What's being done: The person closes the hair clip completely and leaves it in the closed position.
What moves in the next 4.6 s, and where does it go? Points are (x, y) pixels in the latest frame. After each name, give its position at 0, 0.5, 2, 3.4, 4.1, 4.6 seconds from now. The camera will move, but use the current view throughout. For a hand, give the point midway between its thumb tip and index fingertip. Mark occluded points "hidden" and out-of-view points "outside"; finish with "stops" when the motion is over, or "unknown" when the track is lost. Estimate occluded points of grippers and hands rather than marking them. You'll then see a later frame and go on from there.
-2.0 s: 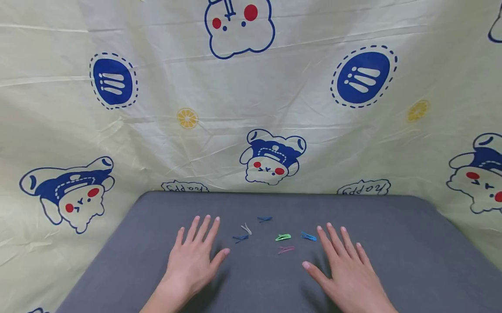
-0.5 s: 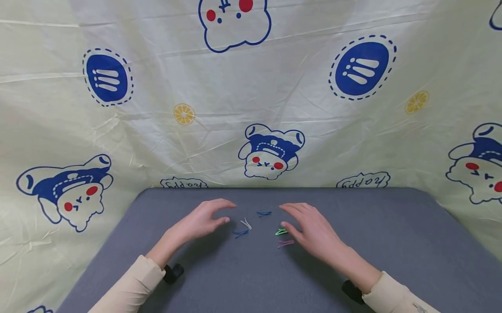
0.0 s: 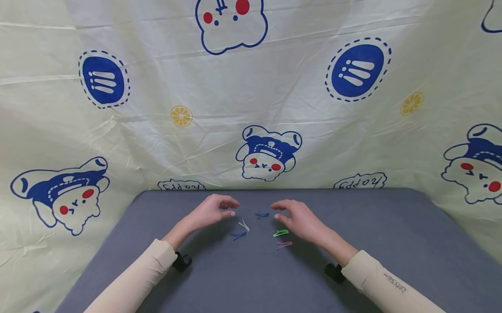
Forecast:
left hand: (246, 209) (252, 206) (257, 209) (258, 203) (262, 212) (260, 220)
right hand: (282, 212) (278, 208) (275, 213) (274, 206) (279, 214) (279, 220)

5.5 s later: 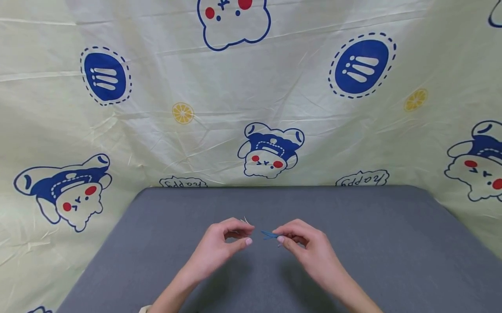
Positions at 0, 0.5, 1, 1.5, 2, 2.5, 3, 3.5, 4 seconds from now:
blue snap hair clip: (271, 236) (269, 238) (267, 246) (266, 249) (267, 249) (266, 248) (266, 246) stops
left hand: (263, 234) (268, 238) (273, 247) stops
right hand: (284, 235) (282, 237) (280, 243) (279, 246) (278, 247) (280, 248) (279, 247) (279, 244) (282, 241)

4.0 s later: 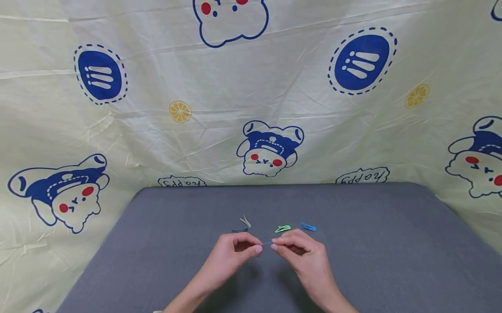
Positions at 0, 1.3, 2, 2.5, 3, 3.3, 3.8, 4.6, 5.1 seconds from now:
blue snap hair clip: (267, 243) (264, 246) (251, 251) (243, 254) (242, 257) stops
left hand: (272, 246) (266, 244) (252, 250) (245, 252) (244, 256) (243, 258) (242, 255) (239, 223) (239, 218)
right hand: (281, 241) (274, 247) (263, 252) (256, 254) (255, 258) (256, 260) (255, 257) (259, 224) (258, 218)

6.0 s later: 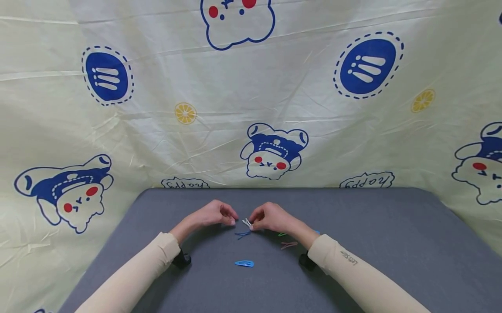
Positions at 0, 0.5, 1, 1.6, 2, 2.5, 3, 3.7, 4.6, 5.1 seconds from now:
white snap hair clip: (248, 223) (246, 223) (246, 224) (250, 219) (253, 216) (257, 213) (262, 214) (273, 227) (277, 239) (272, 248)
left hand: (245, 220) (245, 220) (245, 219) (245, 220) (246, 217) (250, 216) (255, 216) (262, 229) (266, 239) (277, 249)
right hand: (258, 224) (258, 224) (259, 222) (261, 217) (265, 214) (270, 213) (275, 213) (286, 226) (291, 236) (286, 245)

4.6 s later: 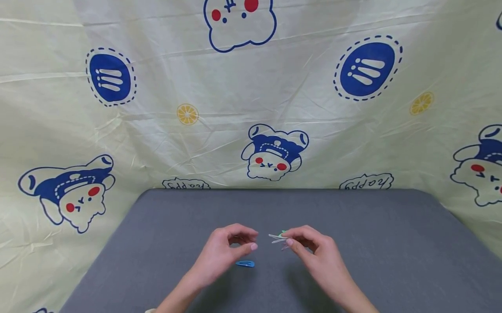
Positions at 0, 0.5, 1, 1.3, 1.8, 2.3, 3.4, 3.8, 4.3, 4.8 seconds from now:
white snap hair clip: (278, 238) (273, 247) stops
left hand: (267, 239) (278, 248) (276, 252) (277, 254) (278, 252) (277, 256) (276, 250) stops
right hand: (292, 236) (287, 244) (286, 249) (287, 250) (287, 249) (285, 254) (286, 249) (285, 247) (285, 248) (284, 252)

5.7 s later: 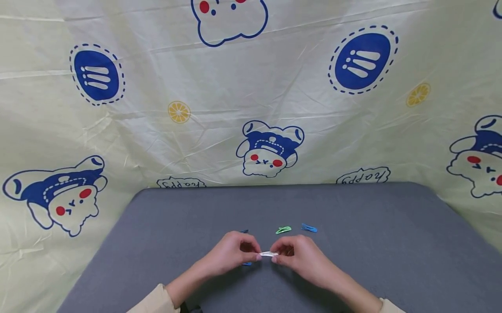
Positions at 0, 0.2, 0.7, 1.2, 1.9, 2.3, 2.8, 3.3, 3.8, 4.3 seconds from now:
left hand: (270, 255) (269, 256) (269, 256) (270, 259) (270, 260) (269, 256) (258, 244) (241, 230) (234, 229) (236, 229)
right hand: (279, 255) (279, 257) (278, 256) (280, 258) (282, 260) (282, 259) (273, 249) (263, 235) (257, 229) (254, 229)

